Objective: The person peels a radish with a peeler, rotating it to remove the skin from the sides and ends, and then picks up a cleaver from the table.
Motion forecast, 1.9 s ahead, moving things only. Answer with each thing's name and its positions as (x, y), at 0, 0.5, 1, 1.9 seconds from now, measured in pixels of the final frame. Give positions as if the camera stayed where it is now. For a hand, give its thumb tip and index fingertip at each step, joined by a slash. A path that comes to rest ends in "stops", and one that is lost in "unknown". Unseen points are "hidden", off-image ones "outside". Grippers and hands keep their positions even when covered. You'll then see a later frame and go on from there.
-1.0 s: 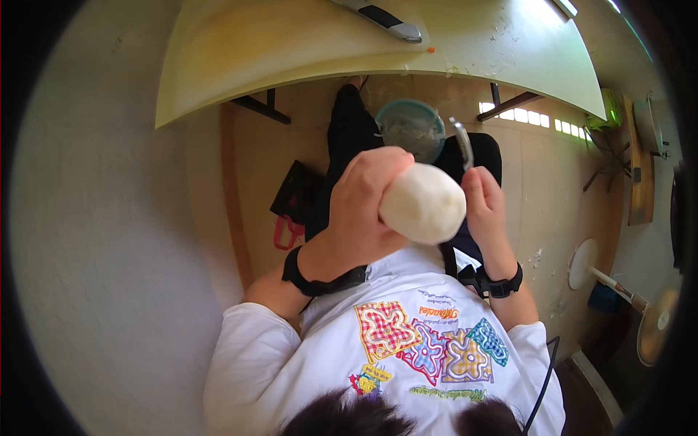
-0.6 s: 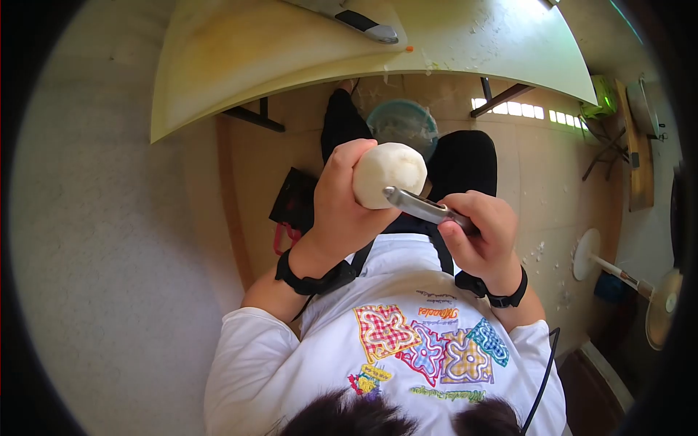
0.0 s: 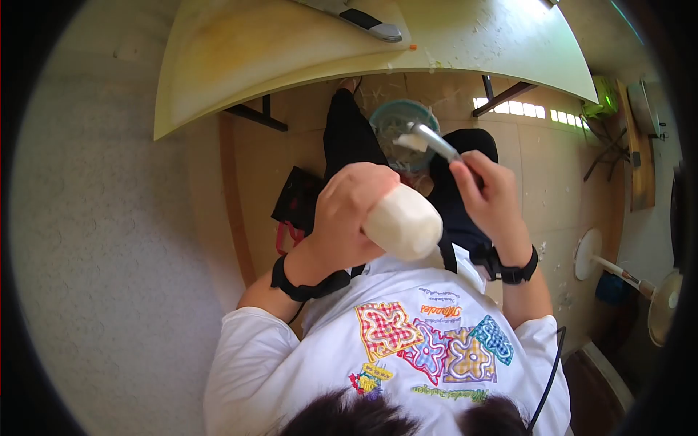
peeled white radish: (402, 222) (400, 192) (396, 193) (383, 192)
silver vegetable peeler: (440, 145) (474, 159) (424, 216) (442, 151)
left hand: (408, 226)/(396, 181) (405, 209)/(393, 159) (404, 206)/(389, 163) (390, 206)/(371, 162)
right hand: (453, 166)/(461, 173) (479, 179)/(475, 191) (434, 229)/(451, 215) (453, 167)/(462, 179)

